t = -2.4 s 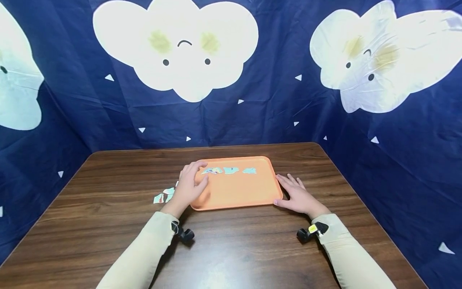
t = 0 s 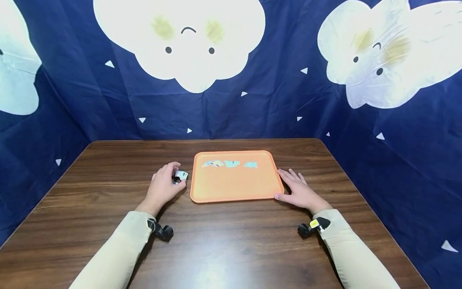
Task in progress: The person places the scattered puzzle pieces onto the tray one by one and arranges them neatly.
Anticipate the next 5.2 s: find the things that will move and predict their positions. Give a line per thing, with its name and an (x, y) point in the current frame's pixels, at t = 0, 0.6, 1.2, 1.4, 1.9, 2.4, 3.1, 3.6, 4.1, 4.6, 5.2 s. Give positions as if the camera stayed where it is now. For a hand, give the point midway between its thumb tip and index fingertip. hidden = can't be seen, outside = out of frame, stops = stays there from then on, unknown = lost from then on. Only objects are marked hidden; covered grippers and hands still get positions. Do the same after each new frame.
light blue puzzle piece with black spot and pink edge: (182, 175) (182, 175) (215, 169) (228, 167) (249, 167) (257, 168) (264, 167) stops
left hand: (175, 174) (176, 173) (209, 168) (222, 166) (244, 165) (253, 164) (260, 164) (260, 164) (250, 158) (233, 160) (200, 171)

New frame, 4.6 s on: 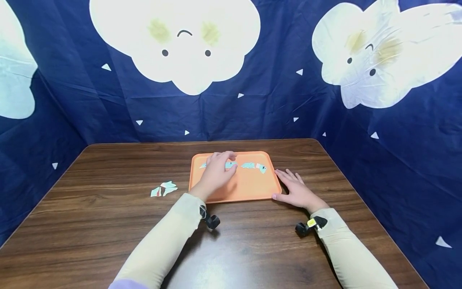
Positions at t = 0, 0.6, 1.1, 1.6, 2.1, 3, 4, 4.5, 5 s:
plain light blue puzzle piece: (167, 185) (167, 185) (167, 185) (167, 185) (170, 185) (168, 183) (176, 178) (197, 176) (209, 176)
left hand: (230, 161) (198, 172) (172, 177) (161, 181) (159, 182) (161, 180) (169, 173) (192, 172) (205, 170)

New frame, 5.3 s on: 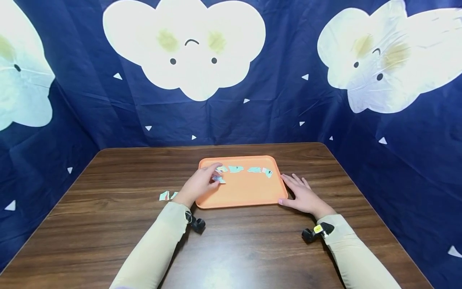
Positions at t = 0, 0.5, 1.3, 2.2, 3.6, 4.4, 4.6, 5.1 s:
light blue puzzle piece with red stripe: (165, 196) (165, 196) (165, 196) (165, 196) (159, 195) (185, 181) (190, 179) (206, 177)
left hand: (215, 174) (216, 173) (199, 172) (164, 181) (151, 192) (177, 177) (182, 176) (199, 172)

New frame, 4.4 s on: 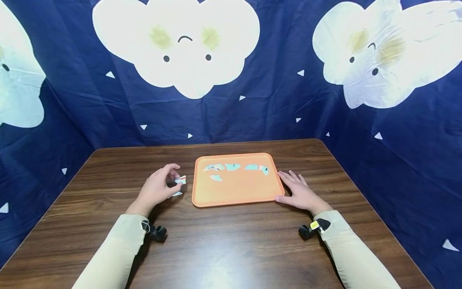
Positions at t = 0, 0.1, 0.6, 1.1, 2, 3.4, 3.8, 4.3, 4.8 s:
light blue puzzle piece with red stripe: (180, 180) (186, 179) (202, 176) (216, 175) (227, 176) stops
left hand: (173, 176) (178, 175) (195, 171) (210, 170) (223, 172) (216, 172) (193, 174) (175, 185) (171, 182)

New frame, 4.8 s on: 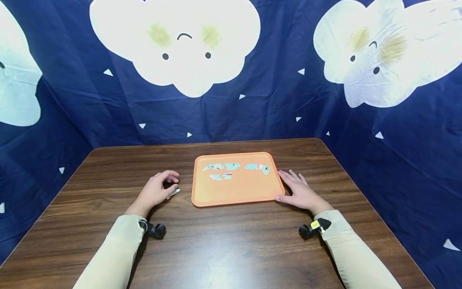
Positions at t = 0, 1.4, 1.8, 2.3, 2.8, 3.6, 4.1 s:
narrow pointed light blue puzzle piece: (173, 193) (171, 192) (172, 192) (169, 193) (169, 189) (198, 175) (222, 174)
left hand: (171, 181) (161, 189) (165, 190) (165, 191) (165, 186) (195, 173) (220, 171)

